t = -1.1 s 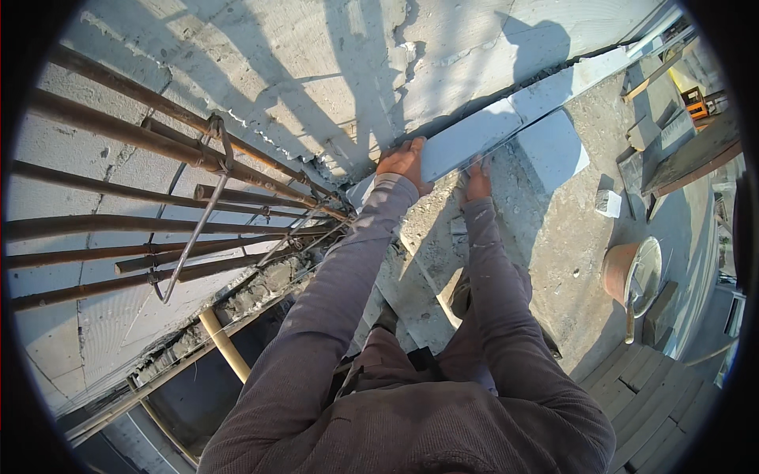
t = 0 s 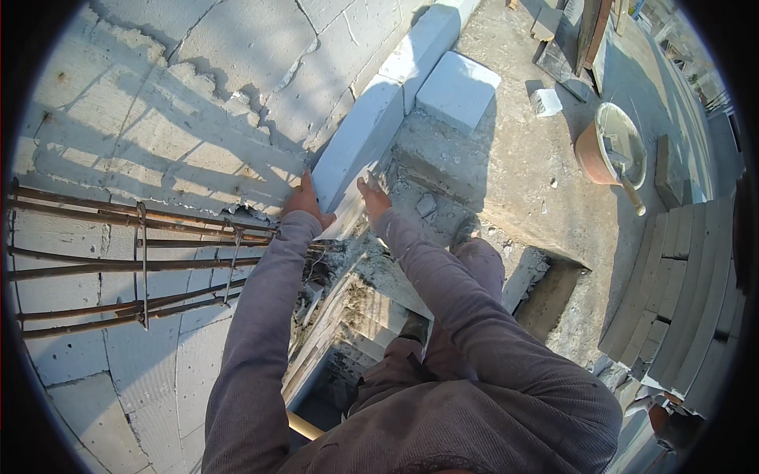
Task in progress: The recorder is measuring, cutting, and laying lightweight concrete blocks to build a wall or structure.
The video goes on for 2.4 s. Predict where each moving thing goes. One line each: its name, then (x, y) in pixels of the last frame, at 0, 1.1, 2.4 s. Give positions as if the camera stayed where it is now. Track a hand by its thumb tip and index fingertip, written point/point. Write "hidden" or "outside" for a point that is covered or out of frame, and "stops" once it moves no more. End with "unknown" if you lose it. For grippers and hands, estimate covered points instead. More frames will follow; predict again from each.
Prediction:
long pale concrete block: (357, 145) (357, 147) (335, 146)
left hand: (332, 216)/(303, 169) (325, 219)/(304, 174) (293, 153)/(286, 156)
right hand: (356, 180)/(370, 171) (343, 185)/(366, 172) (570, 406)/(574, 412)

